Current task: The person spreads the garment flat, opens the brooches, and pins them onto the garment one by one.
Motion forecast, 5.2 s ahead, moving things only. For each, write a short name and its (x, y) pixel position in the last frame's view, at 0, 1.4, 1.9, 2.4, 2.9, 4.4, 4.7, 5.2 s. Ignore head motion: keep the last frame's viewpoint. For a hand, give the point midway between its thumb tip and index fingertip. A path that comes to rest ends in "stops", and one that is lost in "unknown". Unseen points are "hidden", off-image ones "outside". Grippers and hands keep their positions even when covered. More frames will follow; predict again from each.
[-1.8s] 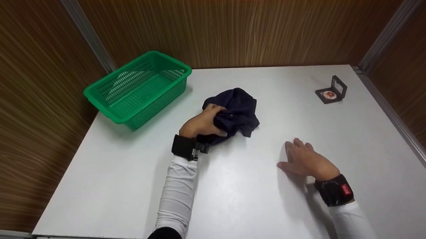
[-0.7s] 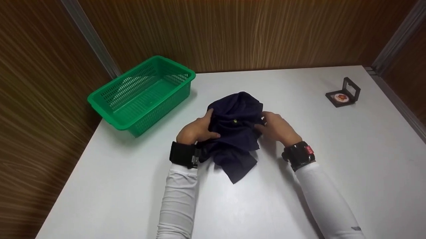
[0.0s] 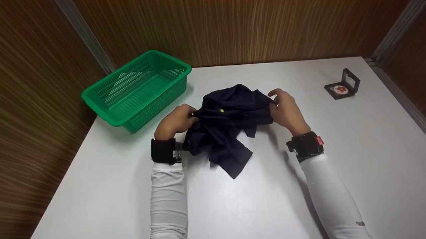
navy shirt with yellow buttons: (228, 123) (232, 128) (244, 128) (245, 132) (251, 132) (226, 133) (234, 129) (230, 150)
left hand: (202, 120) (220, 112) (215, 105) (217, 109) (243, 144) (194, 104) (220, 102) (253, 108)
right hand: (273, 98) (258, 108) (274, 86) (278, 95) (276, 97) (275, 117) (276, 106) (251, 96)

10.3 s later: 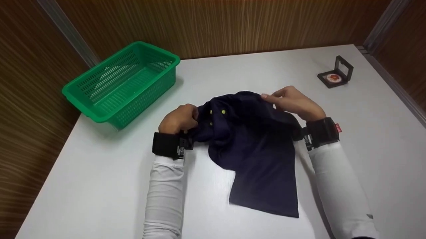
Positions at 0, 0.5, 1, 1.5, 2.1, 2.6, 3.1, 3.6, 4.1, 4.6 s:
navy shirt with yellow buttons: (250, 141) (249, 141) (250, 140) (250, 138) (254, 133) (247, 134) (239, 133) (243, 131) (248, 132) (249, 136)
left hand: (198, 122) (198, 121) (201, 118) (199, 112) (182, 105) (178, 96) (187, 136) (194, 125) (191, 131) (171, 161)
right hand: (268, 99) (264, 94) (284, 78) (281, 97) (314, 99) (270, 92) (247, 135) (252, 137) (262, 138) unknown

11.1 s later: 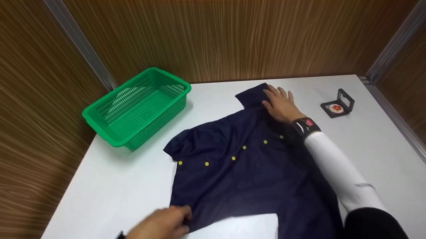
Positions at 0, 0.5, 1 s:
left hand: (188, 216) (178, 144) unknown
right hand: (268, 98) (289, 131) unknown

